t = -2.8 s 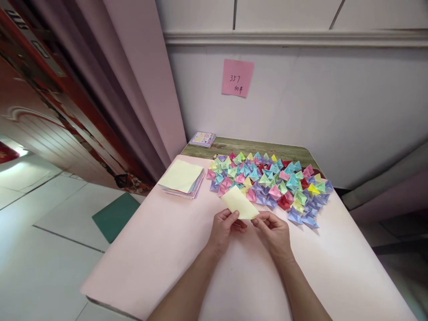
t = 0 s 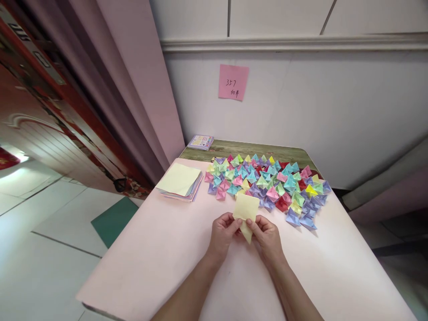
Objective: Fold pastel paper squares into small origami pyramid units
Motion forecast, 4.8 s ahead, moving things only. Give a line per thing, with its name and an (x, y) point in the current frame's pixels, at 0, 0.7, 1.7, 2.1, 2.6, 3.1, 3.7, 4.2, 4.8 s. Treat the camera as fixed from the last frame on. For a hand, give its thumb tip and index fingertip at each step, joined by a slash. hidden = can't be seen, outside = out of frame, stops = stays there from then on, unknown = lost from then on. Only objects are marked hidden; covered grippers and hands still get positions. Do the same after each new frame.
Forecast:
pale yellow origami paper: (245, 214) (251, 218) (246, 227) (245, 236) (250, 255) (251, 246) (251, 259) (251, 238) (240, 222)
left hand: (244, 220)/(241, 224) (243, 223)/(240, 224) (245, 227)/(248, 221) (244, 228)/(249, 233) (248, 236)/(247, 240) (248, 229)/(242, 235) (244, 224)/(239, 231) (248, 231)/(248, 231) (237, 216)/(236, 220)
right hand: (249, 221)/(251, 228) (257, 217)/(255, 214) (253, 221)/(252, 216) (258, 222)/(256, 217) (256, 226)/(252, 223) (248, 228)/(254, 237) (245, 240)/(254, 247) (254, 223)/(251, 226) (246, 233)/(243, 227)

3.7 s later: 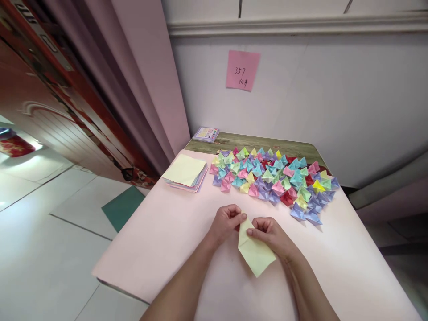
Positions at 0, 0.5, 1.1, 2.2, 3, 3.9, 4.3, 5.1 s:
pale yellow origami paper: (254, 248) (255, 229) (244, 213) (250, 211) (253, 211) (250, 213) (253, 219) (249, 224)
left hand: (248, 215)/(243, 222) (253, 222)/(251, 222) (241, 207)/(240, 211) (247, 213)/(251, 215) (252, 217)/(249, 210) (254, 219)/(254, 220) (255, 223)/(258, 224) (250, 215)/(246, 218)
right hand: (249, 230)/(257, 237) (258, 214)/(255, 218) (250, 224)/(247, 218) (263, 213)/(261, 213) (255, 216)/(258, 216) (261, 211)/(254, 208) (252, 221)/(253, 219) (250, 220)/(252, 224)

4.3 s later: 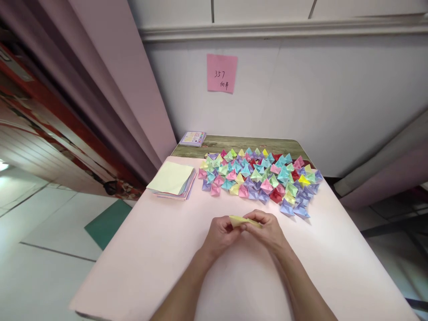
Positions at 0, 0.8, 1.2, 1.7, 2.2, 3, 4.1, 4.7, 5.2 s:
pale yellow origami paper: (243, 222) (240, 228) (242, 223) (241, 212) (243, 217) (241, 217) (242, 219) (252, 225) (254, 227)
left hand: (246, 227)/(248, 228) (240, 219)/(236, 223) (233, 213)/(236, 221) (239, 217)/(236, 225) (237, 221)/(241, 224) (234, 215)/(238, 219) (236, 217)/(239, 221) (242, 227)/(250, 214) (243, 231)/(253, 212)
right hand: (243, 225)/(244, 222) (240, 223)/(243, 228) (244, 219)/(246, 225) (245, 216)/(246, 221) (251, 216)/(246, 222) (248, 219)/(241, 218) (246, 222)/(240, 219) (242, 224)/(243, 218) (247, 229)/(245, 219)

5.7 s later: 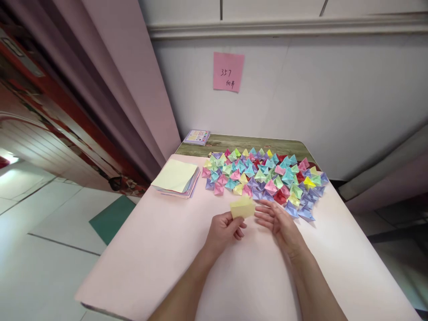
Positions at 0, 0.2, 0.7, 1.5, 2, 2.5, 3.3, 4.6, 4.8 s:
pale yellow origami paper: (242, 210) (240, 210) (243, 219) (240, 214) (239, 212) (240, 213) (241, 213) (246, 225) (250, 230)
left hand: (242, 218)/(245, 226) (244, 217)/(247, 224) (238, 211)/(241, 221) (242, 217)/(244, 214) (242, 217)/(243, 214) (240, 214)/(243, 216) (244, 218)/(246, 214) (247, 221)/(245, 227) (250, 227)/(247, 233)
right hand: (270, 204)/(261, 201) (252, 216)/(248, 211) (247, 217)/(246, 221) (250, 216)/(249, 206) (248, 218)/(245, 219) (245, 219)/(246, 209) (244, 219)/(242, 208) (246, 218)/(247, 220) (247, 217)/(249, 220)

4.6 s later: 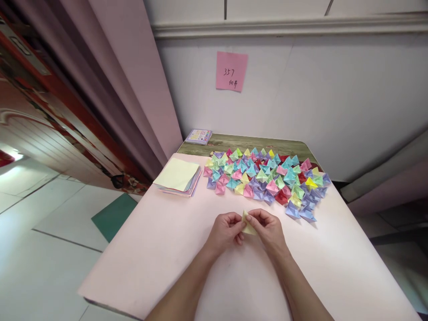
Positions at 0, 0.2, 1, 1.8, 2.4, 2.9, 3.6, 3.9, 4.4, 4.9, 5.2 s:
pale yellow origami paper: (247, 225) (251, 230) (245, 221) (244, 221) (242, 217) (242, 218) (243, 217) (246, 220) stops
left hand: (248, 221)/(246, 227) (251, 227)/(248, 232) (242, 216)/(244, 216) (239, 215)/(243, 212) (243, 220)/(246, 208) (237, 224)/(236, 203) (240, 224)/(241, 207) (241, 227)/(243, 207) (239, 226)/(236, 205) (241, 227)/(240, 206) (242, 228)/(240, 206)
right hand: (248, 217)/(248, 219) (249, 217)/(250, 220) (249, 217)/(248, 220) (245, 219)/(245, 222) (249, 221)/(245, 221) (252, 220)/(248, 220) (248, 222)/(241, 207) (254, 223)/(245, 207) (253, 222)/(248, 214) (253, 224)/(242, 211) (252, 221)/(249, 208)

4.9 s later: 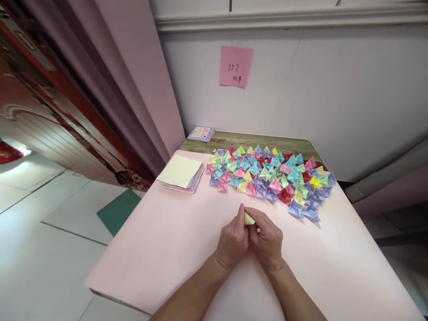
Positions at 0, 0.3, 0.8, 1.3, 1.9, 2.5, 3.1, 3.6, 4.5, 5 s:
pale yellow origami paper: (249, 219) (250, 219) (252, 222) (247, 219) (243, 219) (250, 222) (246, 214) (244, 212) (245, 216) (244, 220)
left hand: (243, 224)/(242, 203) (245, 225)/(242, 204) (245, 226)/(246, 206) (239, 222)/(245, 206) (241, 216)/(246, 211) (255, 225)/(250, 213) (248, 215)/(244, 213) (241, 209)/(241, 208) (244, 211)/(243, 215) (243, 211)/(238, 204)
right hand: (256, 222)/(245, 209) (254, 219)/(251, 206) (254, 217)/(249, 206) (258, 221)/(249, 211) (253, 221)/(247, 216) (254, 211)/(254, 218) (252, 213)/(255, 221) (250, 218)/(249, 210) (252, 213)/(251, 214) (249, 213)/(253, 215)

